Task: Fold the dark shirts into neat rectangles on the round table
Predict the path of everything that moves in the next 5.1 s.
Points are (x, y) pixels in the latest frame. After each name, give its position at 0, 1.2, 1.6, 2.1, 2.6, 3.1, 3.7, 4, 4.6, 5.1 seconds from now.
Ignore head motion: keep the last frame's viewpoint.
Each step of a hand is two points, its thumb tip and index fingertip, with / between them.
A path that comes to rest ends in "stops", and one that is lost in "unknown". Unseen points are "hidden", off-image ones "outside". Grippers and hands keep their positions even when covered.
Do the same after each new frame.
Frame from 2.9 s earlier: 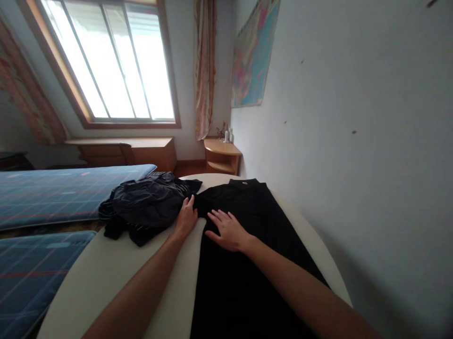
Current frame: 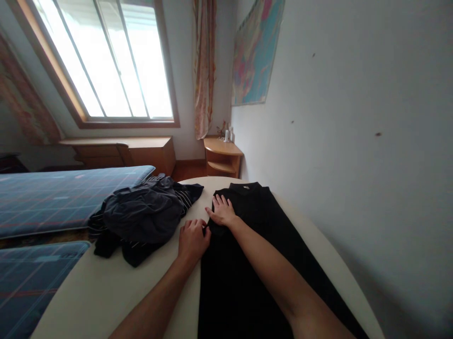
black collared shirt: (249, 249) (247, 249) (247, 251) (248, 252) (257, 252) (260, 251) (251, 249) (252, 252) (253, 267) (255, 271)
left hand: (206, 228)/(206, 226) (205, 224)/(203, 226) (208, 223)/(209, 221) (218, 227)/(218, 223) (246, 230)/(248, 228) (262, 261)/(255, 235) (244, 247)/(241, 229) (241, 291)/(244, 261) (218, 328)/(232, 286) outside/(237, 308)
right hand: (206, 207)/(213, 197) (215, 194)/(220, 189) (207, 207)/(214, 196) (218, 206)/(214, 197) (237, 200)/(233, 189) (255, 209)/(248, 206) (253, 221)/(252, 208) (255, 225)/(249, 220) (248, 237)/(243, 224) (246, 236)/(243, 222)

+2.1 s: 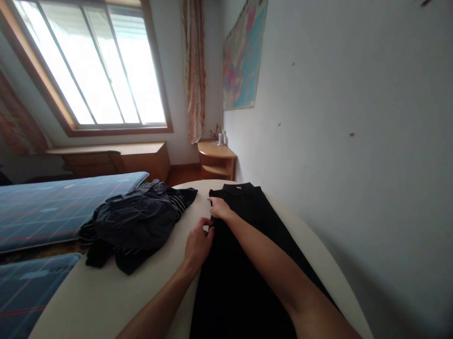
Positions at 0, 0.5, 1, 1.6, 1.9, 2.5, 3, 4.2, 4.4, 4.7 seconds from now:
black collared shirt: (242, 252) (251, 251) (254, 251) (246, 249) (245, 251) (246, 266) (247, 269) (255, 273) stops
left hand: (211, 229)/(212, 225) (238, 230)/(240, 227) (255, 259)/(248, 235) (238, 247)/(235, 230) (234, 289)/(237, 260) (212, 326)/(226, 285) outside/(230, 305) outside outside outside
right hand: (212, 209)/(208, 200) (230, 201)/(226, 191) (247, 210)/(241, 207) (246, 221)/(245, 209) (247, 225)/(242, 220) (241, 237)/(237, 224) (238, 236)/(236, 222) (244, 227)/(239, 222) stops

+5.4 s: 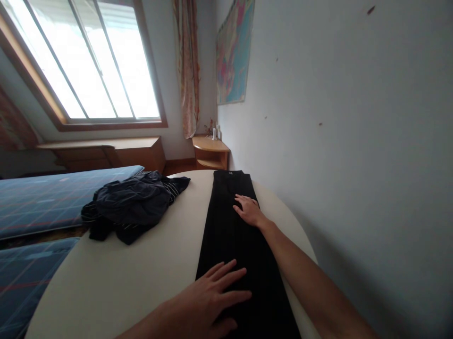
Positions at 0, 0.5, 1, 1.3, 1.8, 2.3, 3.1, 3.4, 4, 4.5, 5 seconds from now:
black collared shirt: (237, 239) (235, 240) (235, 236) (235, 236) (233, 230) (233, 230) (234, 228) (233, 232) (224, 225) (223, 227) (224, 233)
left hand: (228, 328)/(254, 301) outside (223, 269)/(233, 251) (219, 234)/(225, 217) (218, 236)/(225, 215) (218, 237)/(225, 215) (218, 234)/(223, 215) (217, 231)/(223, 216) (210, 226)/(215, 218) (215, 234)/(218, 222) (222, 272)/(224, 244)
right hand: (234, 207)/(233, 199) (233, 207)/(234, 203) (232, 206)/(232, 207) (224, 195)/(225, 196) (212, 180)/(212, 177) (216, 177)/(215, 177) (211, 194)/(215, 188) (222, 223)/(226, 208) (213, 206)/(216, 196) (218, 215)/(221, 203) (221, 234)/(226, 218)

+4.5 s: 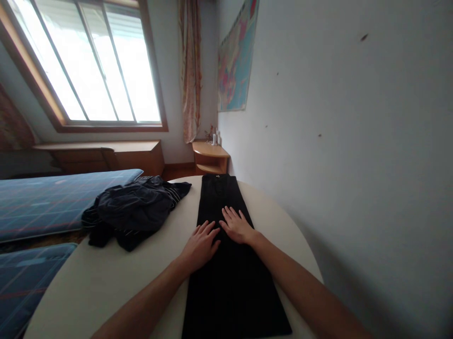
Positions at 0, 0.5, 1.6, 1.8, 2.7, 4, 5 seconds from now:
left hand: (217, 242)/(220, 229) (225, 281)/(227, 251) outside/(241, 335) outside/(240, 336) outside/(241, 335) outside/(238, 330) (233, 293)/(230, 277)
right hand: (220, 221)/(223, 210) (223, 241)/(227, 225) (235, 254)/(229, 240) (235, 253)/(229, 240) (236, 255)/(230, 240) (232, 241)/(231, 240) (236, 298)/(239, 293)

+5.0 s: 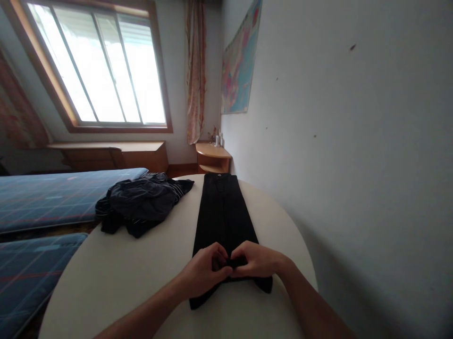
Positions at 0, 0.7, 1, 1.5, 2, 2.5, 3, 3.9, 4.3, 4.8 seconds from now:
black collared shirt: (225, 228) (225, 225) (224, 223) (223, 219) (223, 231) (223, 221) (222, 226) (221, 236) (223, 256) (223, 253)
left hand: (229, 273)/(227, 261) (211, 268)/(222, 265) (200, 268)/(213, 253) (203, 235)/(207, 230) (200, 262)/(206, 259) (205, 219)/(208, 216) (207, 232)/(209, 224) (203, 232)/(205, 225) (204, 243)/(206, 239) (203, 234)/(204, 229)
right hand: (232, 277)/(235, 274) (233, 267)/(236, 270) (232, 258)/(234, 263) (235, 236)/(230, 232) (240, 271)/(234, 265) (242, 222)/(236, 218) (240, 235)/(234, 226) (237, 230)/(234, 225) (240, 239)/(237, 236) (236, 233)/(234, 230)

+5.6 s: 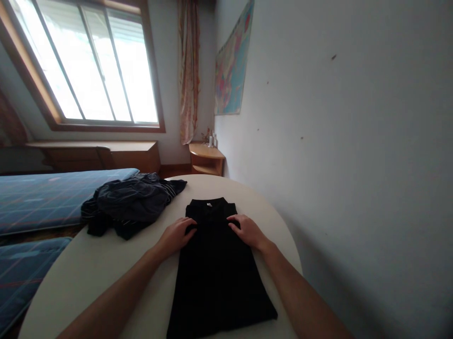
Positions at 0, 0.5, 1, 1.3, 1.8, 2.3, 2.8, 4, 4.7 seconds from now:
black collared shirt: (217, 262) (217, 275) (214, 275) (216, 267) (216, 265) (215, 266) (206, 256) (206, 250) (209, 250)
left hand: (195, 230)/(197, 227) (193, 252)/(196, 244) (194, 234)/(194, 234) (194, 209)/(195, 208) (192, 209)/(194, 206) (228, 270)/(230, 243) (232, 300)/(240, 261) (228, 271)/(234, 255) (211, 244)/(209, 223)
right hand: (230, 225)/(227, 221) (232, 245)/(228, 241) (233, 230)/(232, 230) (229, 207)/(227, 205) (228, 207)/(228, 203) (219, 218)/(217, 211) (236, 216)/(238, 213) (236, 214)/(243, 216) (241, 214)/(246, 218)

